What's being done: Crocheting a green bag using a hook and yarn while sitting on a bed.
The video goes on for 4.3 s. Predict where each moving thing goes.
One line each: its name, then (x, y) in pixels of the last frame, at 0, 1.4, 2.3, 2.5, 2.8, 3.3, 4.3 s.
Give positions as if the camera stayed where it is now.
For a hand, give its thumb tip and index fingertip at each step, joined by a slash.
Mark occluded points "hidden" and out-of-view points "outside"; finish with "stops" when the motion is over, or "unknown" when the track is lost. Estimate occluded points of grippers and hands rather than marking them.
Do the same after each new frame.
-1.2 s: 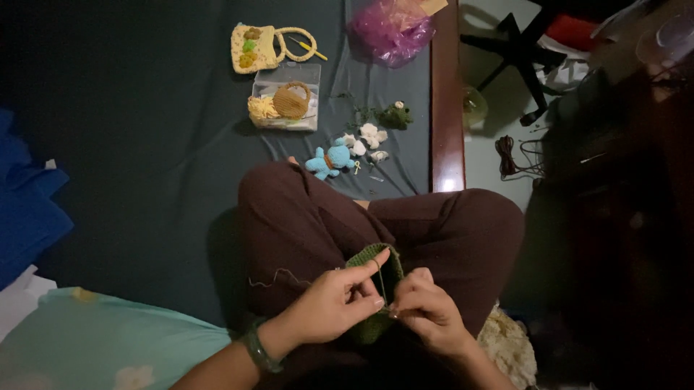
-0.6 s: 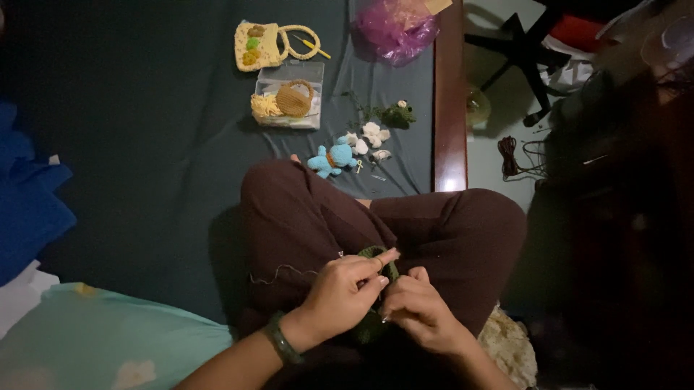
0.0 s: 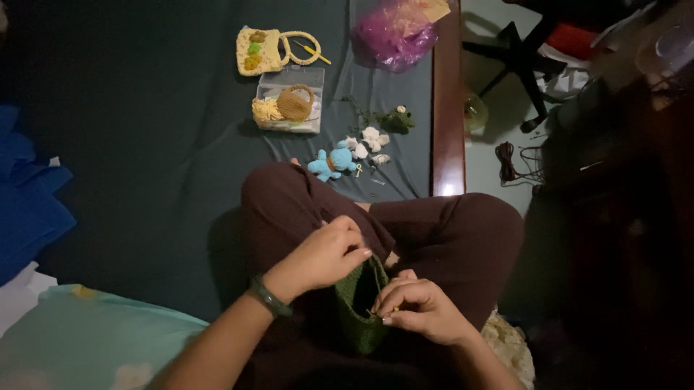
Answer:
green crocheted bag: (362, 304) (372, 294) (377, 282) (370, 285) (375, 290) (376, 291) (385, 285)
yellow-handled crochet hook: (385, 314) (402, 289) (399, 301) (399, 298) (409, 295) (421, 297) (417, 286)
left hand: (371, 253)/(358, 262) (385, 293)/(387, 255) (390, 297)/(394, 265) (389, 292)/(391, 265) (388, 289)/(386, 296) (387, 290)/(395, 291) (381, 295)/(387, 303)
right hand: (380, 319)/(381, 319) (399, 295)/(393, 280) (400, 304)/(406, 305) (400, 301)/(402, 296) (413, 300)/(414, 288) (424, 299)/(426, 293) (405, 287)/(442, 299)

